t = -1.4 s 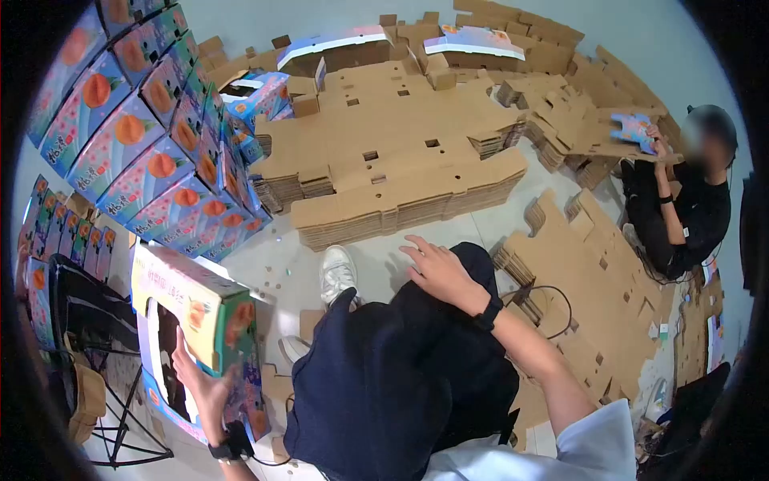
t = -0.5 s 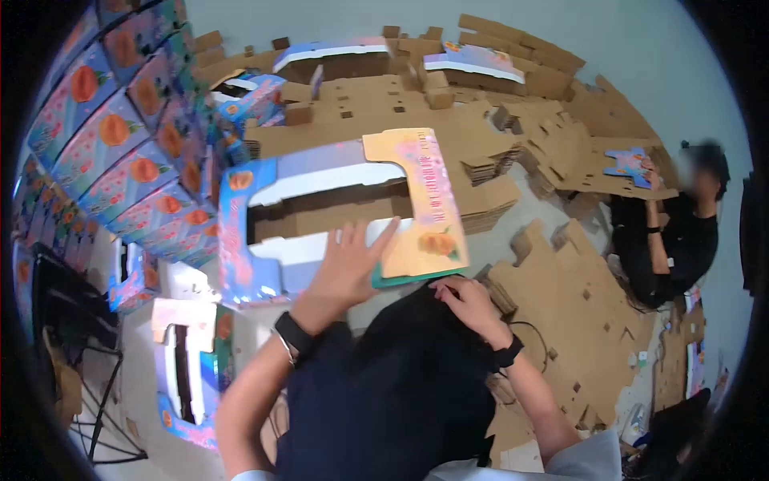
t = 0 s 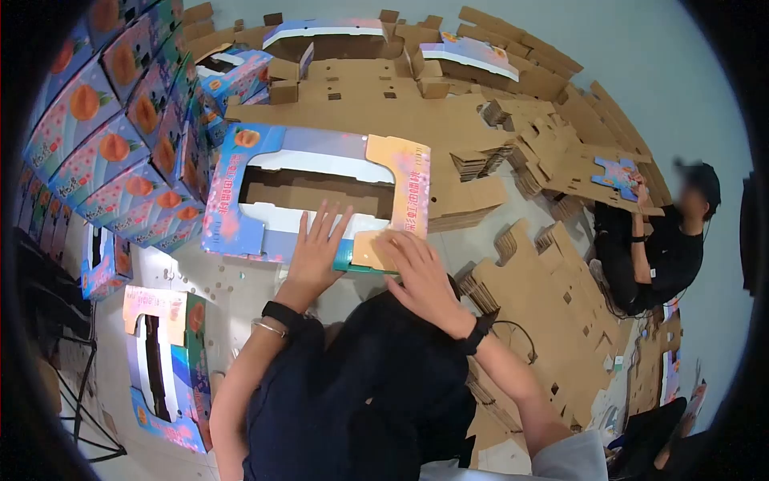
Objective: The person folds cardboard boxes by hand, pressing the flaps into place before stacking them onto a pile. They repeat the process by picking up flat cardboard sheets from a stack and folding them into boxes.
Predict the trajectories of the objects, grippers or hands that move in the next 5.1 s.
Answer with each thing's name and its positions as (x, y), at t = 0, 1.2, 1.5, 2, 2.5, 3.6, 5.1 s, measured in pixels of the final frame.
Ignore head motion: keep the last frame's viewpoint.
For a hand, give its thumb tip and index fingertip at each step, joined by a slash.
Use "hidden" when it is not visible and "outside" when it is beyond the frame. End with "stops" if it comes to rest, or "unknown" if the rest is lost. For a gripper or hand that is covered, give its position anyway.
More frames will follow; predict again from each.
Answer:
peach-print cardboard box: (318, 198) (302, 214) (299, 220) (307, 222) (307, 225) (303, 221) (305, 218)
left hand: (343, 271)/(351, 209) (315, 280)/(329, 237) (297, 280)/(323, 250) (294, 279)/(327, 258) (294, 282)/(329, 262) (295, 284)/(326, 255) (307, 292)/(328, 255)
right hand: (389, 278)/(386, 241) (365, 189)/(380, 151) (358, 206)/(377, 182) (384, 199)/(394, 196) (321, 156)/(332, 140) (312, 142)/(319, 150) (309, 142)/(314, 138)

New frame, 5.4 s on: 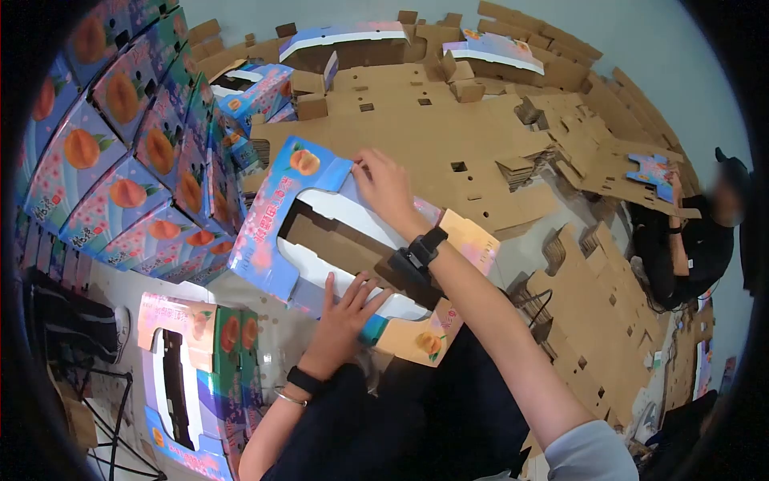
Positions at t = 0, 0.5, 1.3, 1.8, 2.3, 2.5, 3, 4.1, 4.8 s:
peach-print cardboard box: (358, 253) (350, 252) (342, 249) (336, 243) (330, 231) (339, 229) (366, 268) (519, 319) (465, 283)
left hand: (361, 327)/(387, 291) (360, 318)/(387, 292) (365, 329)/(378, 303) (357, 325)/(372, 295) (356, 323)/(385, 289) (352, 329)/(377, 296) (306, 320)/(328, 295) (421, 390)/(426, 403) (350, 364)/(340, 348)
right hand: (354, 166)/(357, 160) (352, 162)/(353, 156) (278, 300)/(261, 300) (275, 307)/(277, 300) (257, 297)/(260, 294) (233, 299)/(225, 299) (467, 396)/(463, 356) (606, 426)/(639, 386) (545, 382)/(547, 367)

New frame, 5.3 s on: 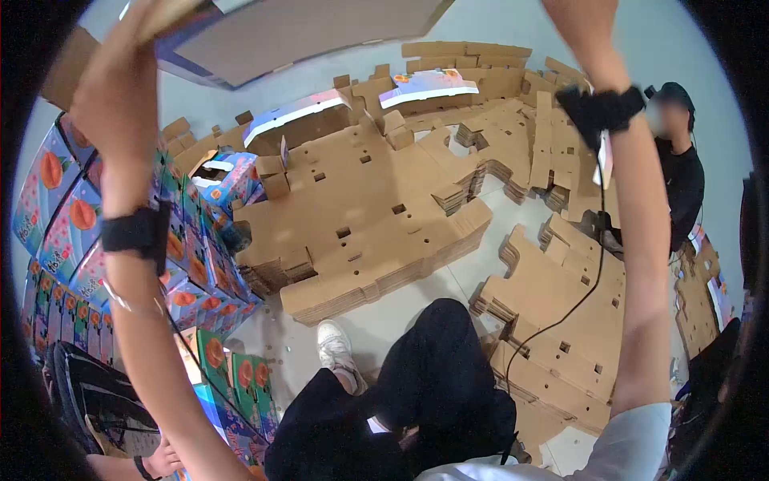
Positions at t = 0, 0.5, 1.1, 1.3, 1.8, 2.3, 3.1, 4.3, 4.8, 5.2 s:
peach-print cardboard box: (300, 30) (360, 179) (370, 203) (344, 155) (338, 132) (350, 199) (341, 179) (351, 203) (349, 200) (345, 196)
left hand: (152, 48)/(165, 1) (300, 250)/(302, 228) (334, 296)/(334, 278) (269, 201)/(273, 174) (274, 226)/(279, 192) (336, 288)/(339, 265) (314, 238)/(317, 214) (332, 311)/(312, 274) (325, 317)/(308, 288) (226, 406)/(199, 389)
right hand: outside (434, 222)/(417, 207) (455, 242)/(439, 230) (434, 140)/(415, 129) (447, 152)/(422, 135) (459, 233)/(442, 221) (450, 225)/(433, 207) (460, 247)/(445, 222) (434, 267)/(421, 245) (399, 399)/(386, 388)

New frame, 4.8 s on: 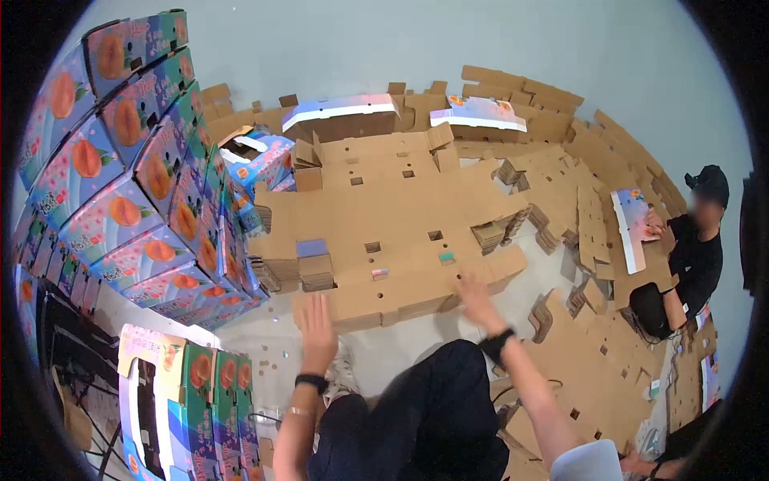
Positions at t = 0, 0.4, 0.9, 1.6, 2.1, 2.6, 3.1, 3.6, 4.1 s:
peach-print cardboard box: (168, 406) (168, 406) (196, 414) (388, 333) (385, 314) (382, 319) (378, 322) (370, 323) (367, 323)
left hand: (336, 334)/(325, 301) (211, 411)/(185, 389) (198, 440)/(177, 426) (412, 354)/(385, 325) (410, 344)/(390, 332) (391, 341)/(376, 329) (353, 343)/(339, 337) (354, 343)/(335, 343) (353, 340)/(337, 337)
right hand: (459, 305)/(453, 279) (391, 430)/(380, 416) (389, 461)/(378, 453) (478, 349)/(474, 328) (439, 363)/(432, 354) (451, 367)/(444, 357) (354, 388)/(356, 374) (349, 387)/(353, 381) (359, 363)/(364, 367)

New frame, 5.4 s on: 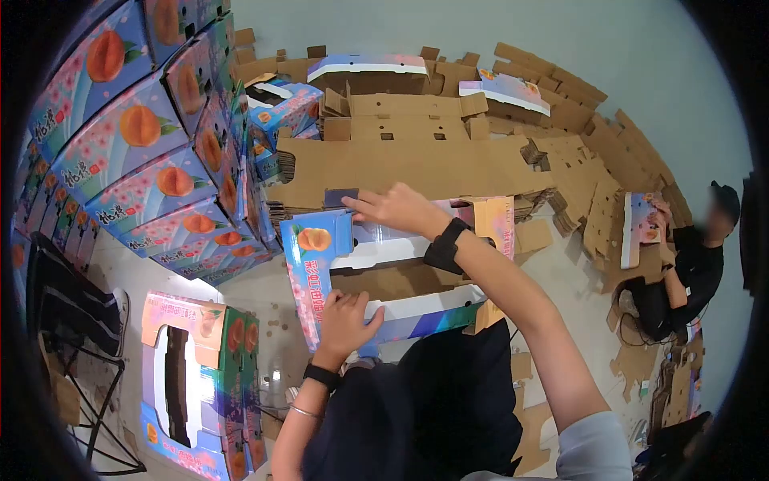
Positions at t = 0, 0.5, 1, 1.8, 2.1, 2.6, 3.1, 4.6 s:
peach-print cardboard box: (400, 274) (396, 266) (402, 271) (479, 268) (557, 313) outside (443, 170) (432, 171)
left hand: (381, 308)/(365, 305) (380, 311)/(363, 305) (381, 317)/(366, 301) (353, 344)/(363, 326) (397, 402)/(423, 369) unknown
right hand: (356, 219)/(352, 201) (356, 216)/(350, 202) (433, 291)/(416, 269) (566, 295)/(559, 286) (627, 310)/(617, 292) unknown

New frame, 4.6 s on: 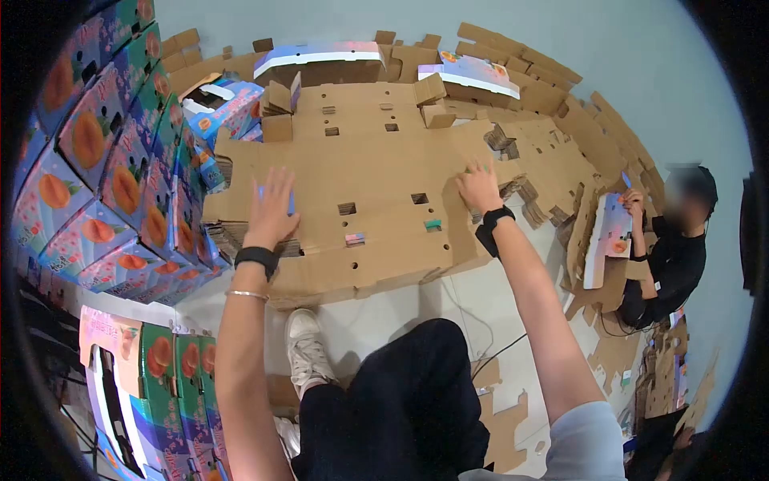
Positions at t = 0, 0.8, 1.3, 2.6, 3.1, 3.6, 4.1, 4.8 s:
peach-print cardboard box: (373, 174) (372, 175) (357, 164) stops
peach-print cardboard box: (130, 391) (130, 391) (130, 391) (324, 294) (320, 294) (327, 283) (320, 277) (319, 301)
left hand: (300, 211)/(289, 173) (302, 264)/(279, 238) (189, 333)/(172, 305) (366, 328)/(338, 314) (334, 317)/(319, 325) (289, 336)/(274, 326) (296, 334)/(281, 325) (308, 351)/(293, 343)
right hand: (458, 184)/(463, 175) (428, 249)/(437, 224) (405, 323)/(401, 301) (400, 362)/(379, 340) (385, 368)/(377, 361) (321, 391)/(303, 371) (297, 392)/(300, 384) (257, 257)/(258, 248)

